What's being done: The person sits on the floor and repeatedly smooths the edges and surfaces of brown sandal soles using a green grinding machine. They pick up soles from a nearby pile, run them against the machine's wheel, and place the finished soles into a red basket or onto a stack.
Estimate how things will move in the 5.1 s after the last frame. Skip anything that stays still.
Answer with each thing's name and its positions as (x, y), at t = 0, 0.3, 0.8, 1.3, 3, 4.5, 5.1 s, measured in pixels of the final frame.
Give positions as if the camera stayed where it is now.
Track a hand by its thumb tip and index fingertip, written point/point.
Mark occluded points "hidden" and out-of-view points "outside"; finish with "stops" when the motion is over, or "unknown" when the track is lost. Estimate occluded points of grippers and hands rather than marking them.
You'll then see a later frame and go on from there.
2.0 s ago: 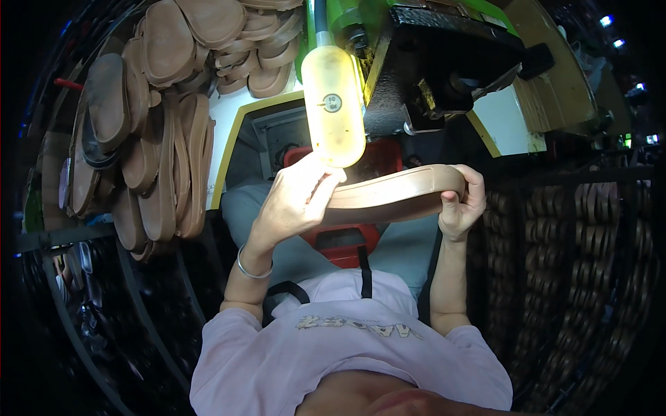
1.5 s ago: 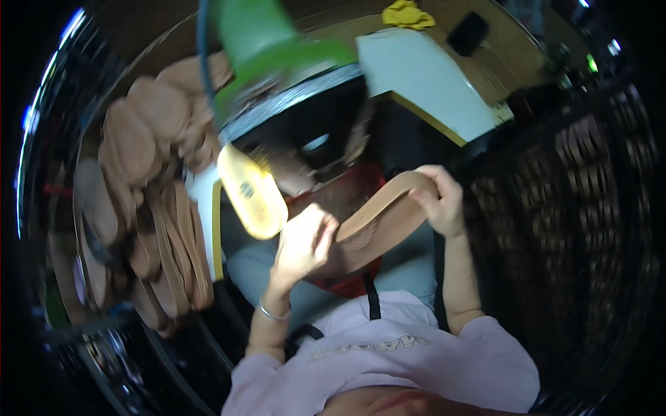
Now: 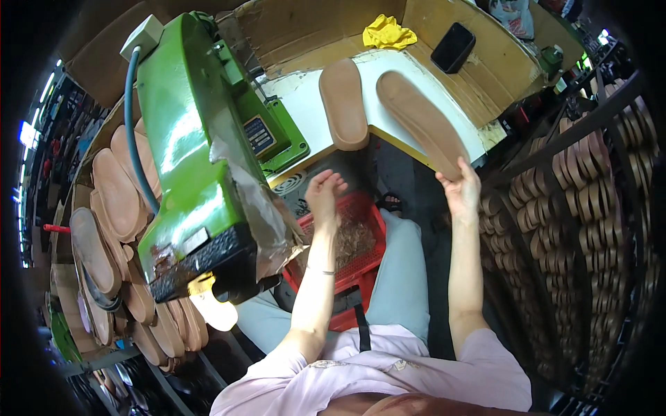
brown sandal sole: (421, 122) (410, 119) hidden hidden hidden (347, 102) (346, 85)
brown sandal sole: (343, 104) (334, 106) (310, 264) (349, 289) (335, 304) (396, 112) (362, 102)
left hand: (332, 172)/(330, 168) (351, 137)/(346, 138) (287, 267)/(274, 267) (326, 266)/(319, 252) (287, 279)/(281, 272) (358, 141)/(358, 144) (330, 150)/(329, 141)
right hand: (464, 159)/(458, 153) (444, 162)/(440, 154) (357, 197)/(360, 170) (368, 330)/(364, 314) (390, 340)/(384, 330) (408, 140)/(415, 120) (381, 67)/(384, 33)

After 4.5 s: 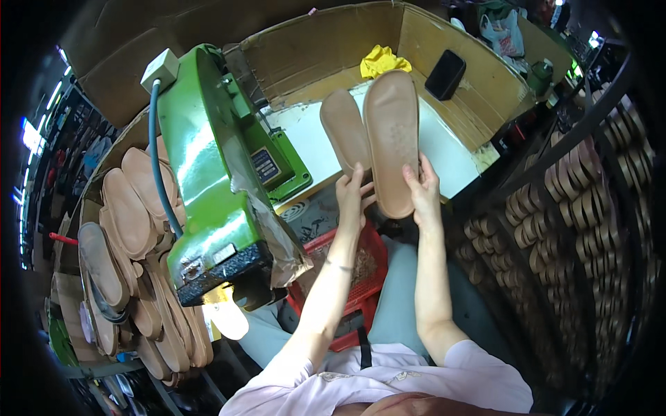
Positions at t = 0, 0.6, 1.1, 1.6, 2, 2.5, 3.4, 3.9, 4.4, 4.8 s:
brown sandal sole: (347, 135) (344, 121) (344, 121) (344, 121) (344, 121) (344, 121) hidden hidden hidden hidden
brown sandal sole: (392, 142) (361, 134) (326, 131) (333, 130) (339, 129) (346, 127) hidden hidden hidden hidden
brown sandal sole: (129, 211) (129, 211) (129, 211) (128, 212) (146, 210) (130, 228) (340, 320) (337, 323) (348, 320) (366, 287)
left hand: (357, 171)/(358, 173) (332, 179)/(330, 171) (315, 228)/(314, 219) (139, 242)/(148, 241) (161, 242)/(165, 242) (134, 255)/(146, 238) (326, 308)/(320, 295) (313, 292)/(315, 290) (303, 299)/(306, 307) (315, 298)/(316, 286)
right hand: (404, 168)/(410, 149) (377, 100)/(379, 68) (353, 134)/(362, 128) (361, 127)/(372, 121) (358, 148)/(373, 136) (363, 136)/(373, 124) (368, 346)/(363, 328) (368, 375)/(363, 354) (411, 360)/(410, 329) (460, 269)/(461, 248)

